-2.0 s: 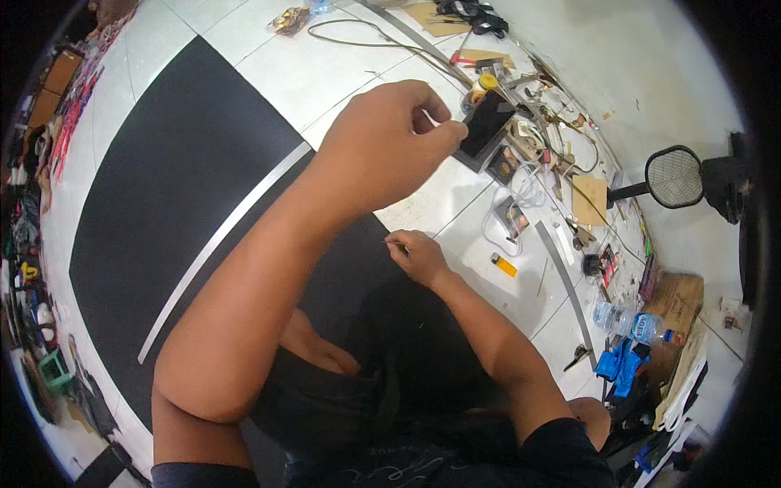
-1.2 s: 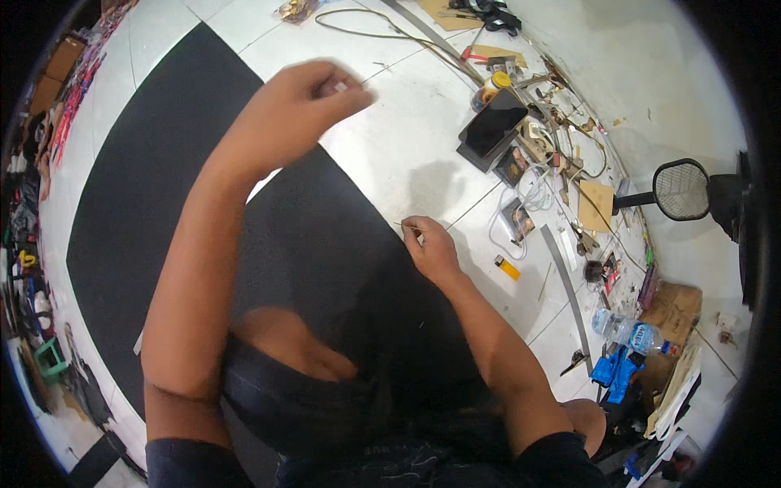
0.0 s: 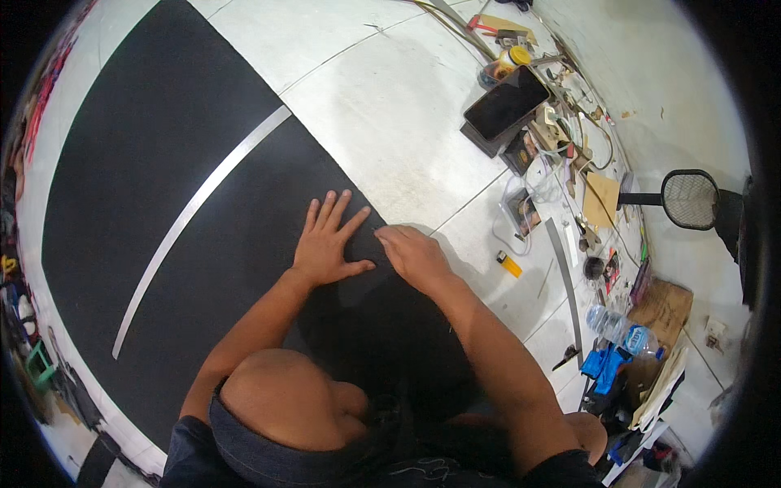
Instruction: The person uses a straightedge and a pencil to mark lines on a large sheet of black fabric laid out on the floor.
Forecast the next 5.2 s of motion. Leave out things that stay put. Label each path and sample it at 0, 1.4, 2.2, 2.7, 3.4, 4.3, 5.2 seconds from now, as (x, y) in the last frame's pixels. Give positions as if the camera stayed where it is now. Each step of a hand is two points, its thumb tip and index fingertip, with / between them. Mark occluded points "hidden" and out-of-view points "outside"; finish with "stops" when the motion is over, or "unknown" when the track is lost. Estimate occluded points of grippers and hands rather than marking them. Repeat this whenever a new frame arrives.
thin gold marking pen refill: (381, 237) (382, 243) (404, 260) (406, 264) (425, 230) (376, 236) (500, 267)
right hand: (386, 243)/(384, 234) (391, 254)/(387, 244) (408, 273)/(404, 263) (409, 272)/(404, 263) (418, 237)/(413, 232) (390, 252)/(380, 241) (554, 317)/(550, 307)

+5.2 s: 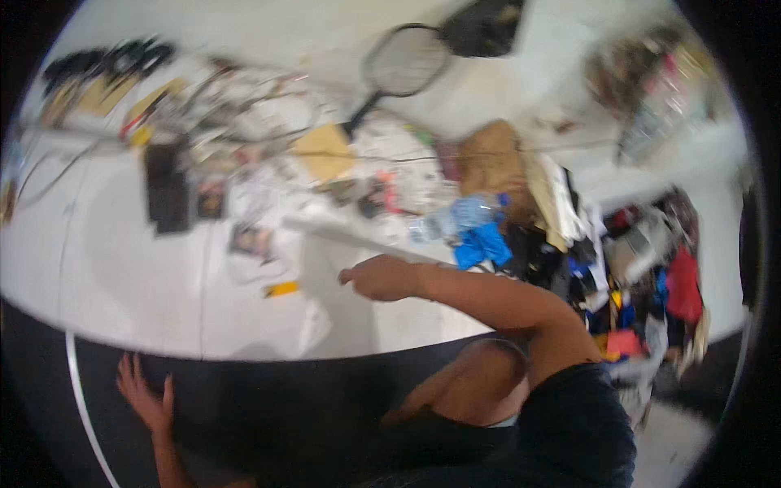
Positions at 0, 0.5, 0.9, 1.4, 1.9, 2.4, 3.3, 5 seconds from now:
thin gold marking pen refill: (273, 304) (328, 266) stops
small clear zip bag of refills: hidden (567, 127) (567, 127) (567, 127) (567, 127) (567, 127) (567, 121) (468, 319)
left hand: (163, 381)/(133, 355) (149, 382)/(122, 355) outside/(169, 485) outside (530, 464)/(513, 470) (570, 350)/(561, 355) (582, 325)/(574, 335) (474, 327)/(465, 327)
right hand: (360, 289)/(351, 283) (331, 311)/(327, 304) (333, 368)/(331, 363) (487, 370)/(476, 377) (562, 238)/(561, 241) (573, 165)/(570, 169) (555, 119)/(560, 120) (477, 308)/(464, 300)

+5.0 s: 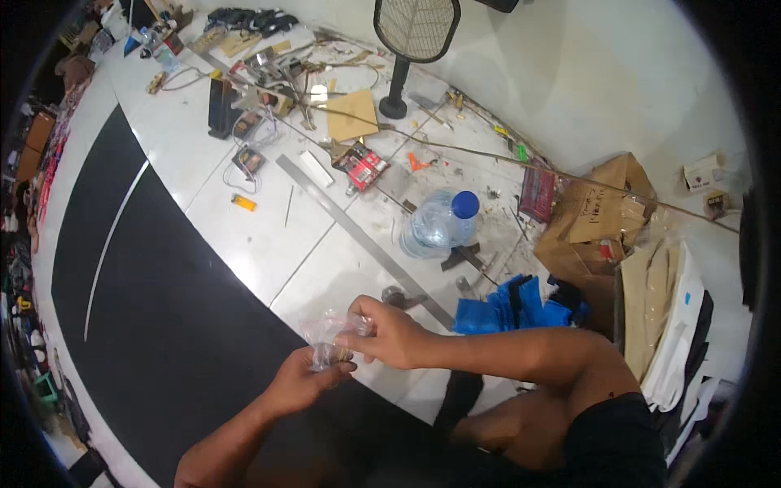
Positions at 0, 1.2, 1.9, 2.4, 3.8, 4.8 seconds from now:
small clear zip bag of refills: (332, 342) (277, 302) (293, 313) (297, 299) (261, 277) (264, 295)
thin gold marking pen refill: hidden hidden hidden (293, 253) (253, 248) (311, 330)
left hand: (343, 365)/(344, 359) (293, 328)/(293, 325) (304, 340)/(303, 334) (303, 337)/(304, 329) (267, 308)/(271, 294) (267, 313)/(266, 302)
right hand: (345, 339)/(353, 321) (296, 297)/(287, 289) (298, 315)/(314, 305) (299, 219)/(308, 226) (273, 187)/(271, 186) (310, 332)/(308, 327)

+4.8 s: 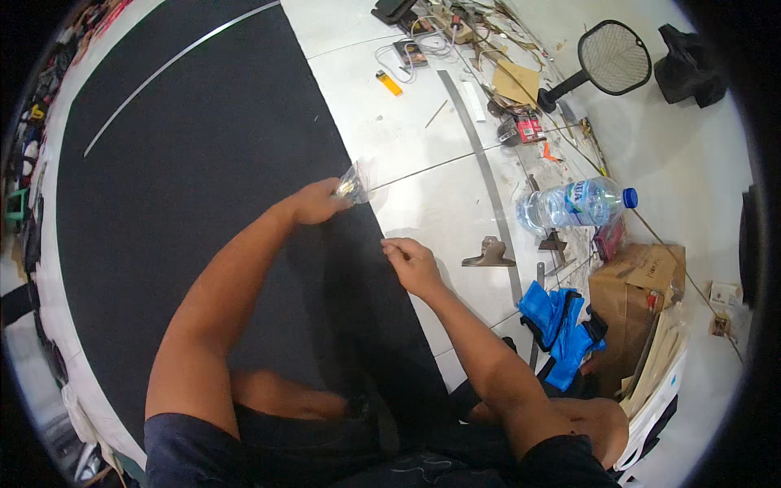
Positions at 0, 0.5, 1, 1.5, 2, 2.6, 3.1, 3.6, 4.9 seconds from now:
small clear zip bag of refills: (349, 187) (351, 182) (353, 182) (351, 183) (353, 183) (351, 183) (353, 181) (380, 178) (558, 252)
thin gold marking pen refill: (390, 246) (387, 245) (387, 249) (383, 244) (384, 251) (382, 239) (391, 266) (458, 198) (602, 259)
left hand: (350, 204)/(347, 195) (348, 200)/(346, 194) (351, 200)/(344, 194) (351, 200)/(346, 194) (352, 200)/(345, 194) (352, 201)/(348, 196) (352, 200)/(347, 195) (373, 199)/(377, 192) (539, 266)/(527, 265)
right hand: (390, 248)/(385, 242) (386, 247)/(384, 241) (389, 255)/(385, 248) (386, 251)/(382, 244) (387, 255)/(384, 249) (383, 243)/(379, 236) (395, 272)/(390, 266) (433, 200)/(438, 190) (564, 266)/(574, 238)

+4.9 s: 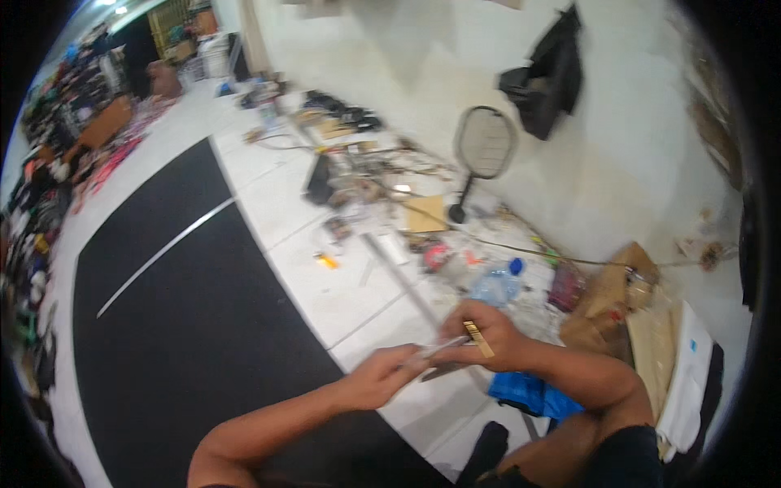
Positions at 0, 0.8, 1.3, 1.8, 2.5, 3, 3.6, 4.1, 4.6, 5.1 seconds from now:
small clear zip bag of refills: (437, 353) (561, 216) (712, 234) hidden hidden hidden hidden hidden hidden hidden
thin gold marking pen refill: (478, 339) (612, 223) (720, 221) (703, 265) (568, 420) hidden hidden hidden hidden (72, 163)
left hand: (421, 368)/(423, 370) (377, 365)/(381, 340) (313, 389)/(307, 378) outside unknown
right hand: (440, 361)/(445, 337) (580, 220)/(601, 225) (718, 206)/(721, 211) (702, 260)/(705, 248) (565, 421)/(550, 420) (471, 357)/(474, 378) (236, 134)/(244, 141) (108, 144)/(112, 148) (76, 170)/(79, 172) (73, 159)/(74, 164)

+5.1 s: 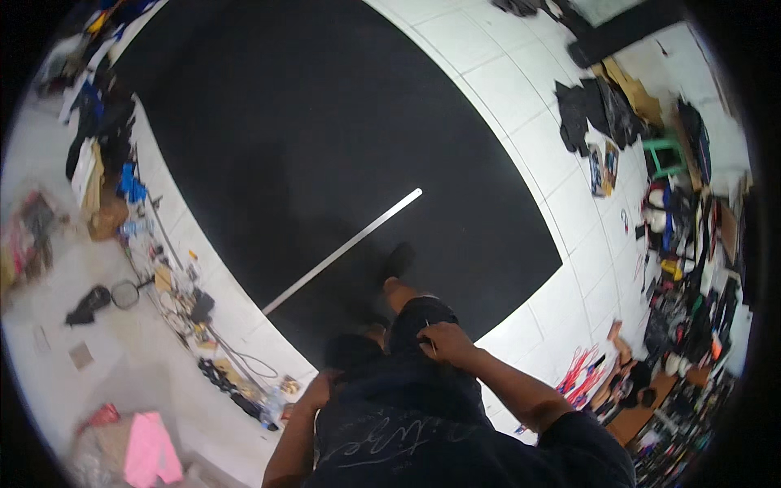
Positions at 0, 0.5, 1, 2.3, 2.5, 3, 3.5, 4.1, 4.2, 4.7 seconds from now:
thin gold marking pen refill: (431, 338) (463, 360) (384, 218) (390, 200) (390, 207) (405, 208) (419, 209) (423, 208) stops
left hand: (343, 385)/(340, 370) (374, 442)/(383, 437) (309, 318)/(305, 319) (291, 296)/(269, 309) (291, 296)/(269, 309) (290, 298)/(271, 308) (282, 315)/(264, 324) (281, 310)/(266, 317) stops
right hand: (426, 344)/(425, 336) (457, 367)/(453, 363) (387, 226)/(385, 222) (394, 203)/(394, 201) (392, 208)/(391, 207) (428, 196)/(426, 187) (419, 220)/(413, 207) (422, 220)/(417, 208) (423, 220)/(419, 207) (427, 214)/(419, 202)

